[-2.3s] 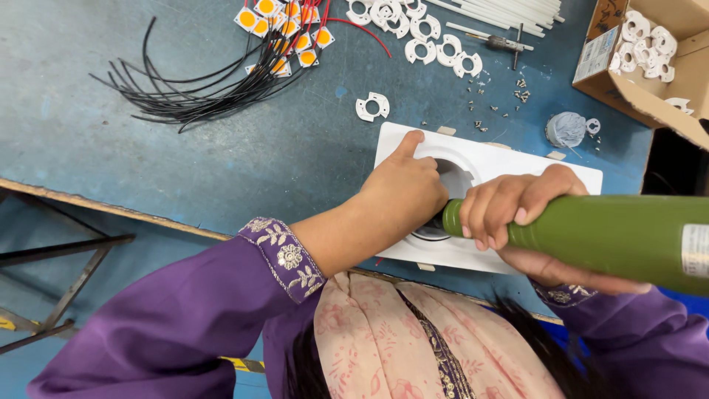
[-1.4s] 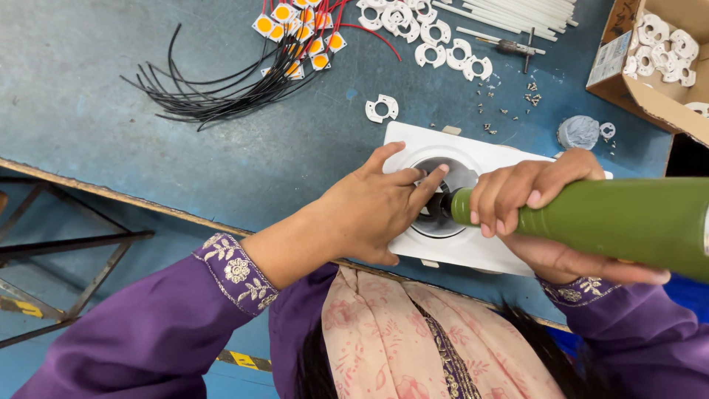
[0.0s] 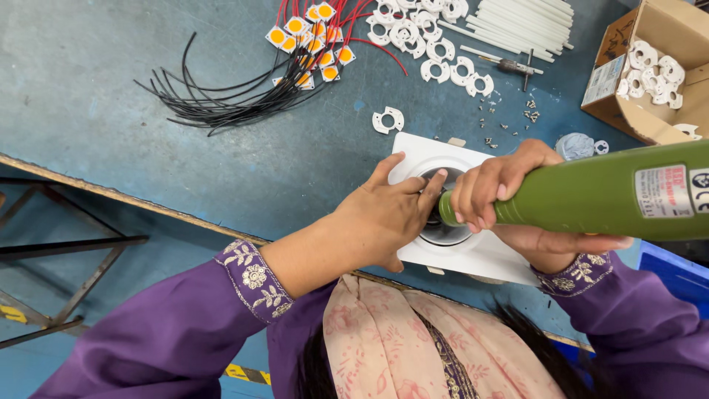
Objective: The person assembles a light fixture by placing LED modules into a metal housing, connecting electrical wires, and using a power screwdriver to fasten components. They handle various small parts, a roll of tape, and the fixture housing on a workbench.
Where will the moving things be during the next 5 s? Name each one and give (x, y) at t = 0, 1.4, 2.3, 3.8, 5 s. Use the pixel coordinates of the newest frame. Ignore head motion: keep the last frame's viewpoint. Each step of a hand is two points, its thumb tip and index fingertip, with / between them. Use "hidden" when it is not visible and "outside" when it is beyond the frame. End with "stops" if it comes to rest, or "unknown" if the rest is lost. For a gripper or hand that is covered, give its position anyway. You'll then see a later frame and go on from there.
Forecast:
green power screwdriver: (587, 196) (583, 162) (543, 162) (645, 199) (597, 214)
left hand: (387, 268)/(437, 181) (423, 279)/(431, 189) (423, 275)/(420, 168) (398, 188)/(374, 144) (404, 204)/(400, 171)
right hand: (642, 251)/(511, 192) (614, 221)/(502, 164) (441, 184)/(474, 155) (536, 241)/(561, 200) (527, 232)/(526, 211)

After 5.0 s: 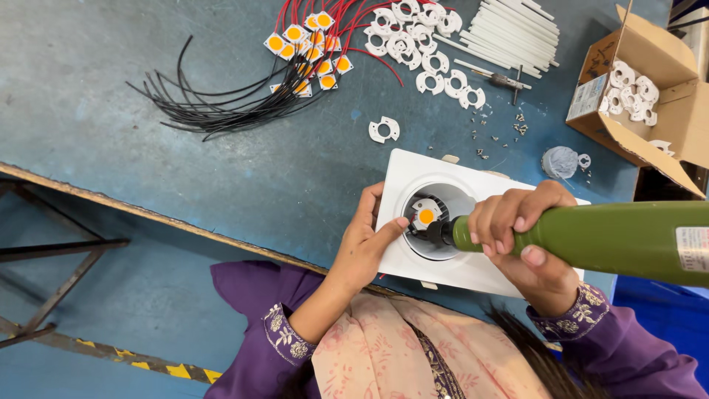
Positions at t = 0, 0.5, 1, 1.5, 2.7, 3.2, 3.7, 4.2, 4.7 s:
green power screwdriver: (593, 237) (582, 241) (566, 255) (565, 280) outside stops
white twin-socket light fixture housing: (483, 227) (477, 228) (493, 238) (502, 244) (503, 235) (490, 240) (495, 231) (497, 239) (495, 233)
left hand: (404, 219)/(399, 186) (401, 219)/(397, 187) (410, 231)/(408, 196) (412, 238)/(414, 203) (402, 221)/(400, 192) (438, 270)/(416, 215) (467, 316)/(426, 250) (455, 307)/(436, 242) (445, 291)/(449, 242)
right hand: (528, 253)/(525, 231) (496, 235)/(513, 215) (487, 253)/(499, 236) (478, 272)/(494, 257) outside (506, 312)/(530, 262) (509, 292)/(520, 287) (507, 295)/(516, 294) (550, 305)/(568, 298)

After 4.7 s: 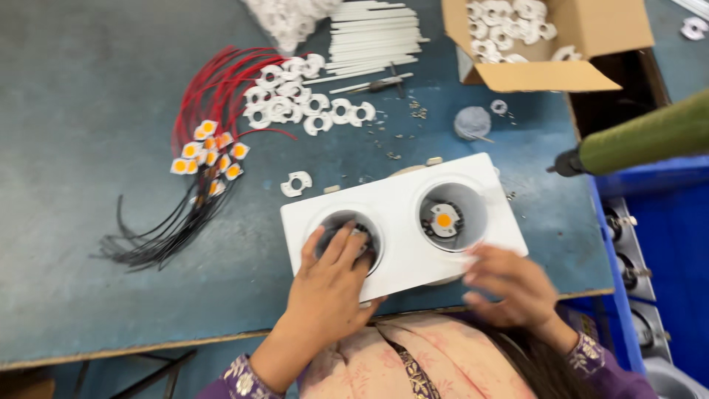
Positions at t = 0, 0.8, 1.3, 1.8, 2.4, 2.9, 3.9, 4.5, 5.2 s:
white twin-socket light fixture housing: (402, 231) (395, 208) (382, 242) (75, 227) outside outside stops
left hand: (380, 301)/(367, 256) (397, 194)/(376, 157) (353, 215)/(346, 195) (29, 232)/(3, 210) outside outside (236, 298)/(230, 285) (373, 374)/(387, 294) (232, 290)/(220, 269)
right hand: (468, 276)/(476, 265) (533, 252)/(542, 194) unknown

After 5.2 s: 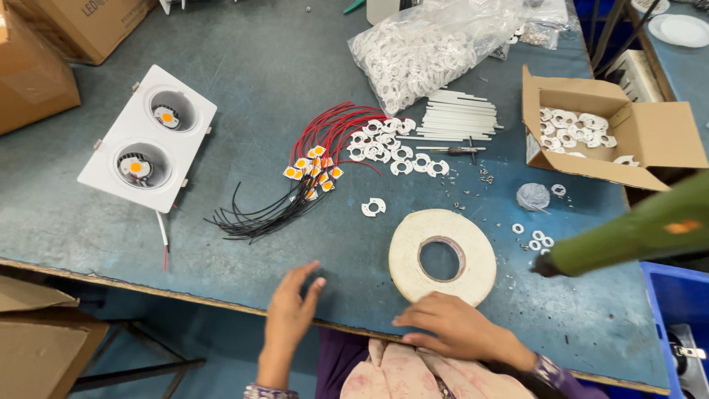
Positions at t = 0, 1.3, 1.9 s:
left hand: (320, 279)/(314, 261) (350, 271)/(349, 262) (418, 234)/(403, 210)
right hand: (408, 344)/(398, 324) (459, 320)/(471, 279) (459, 317)/(470, 280)

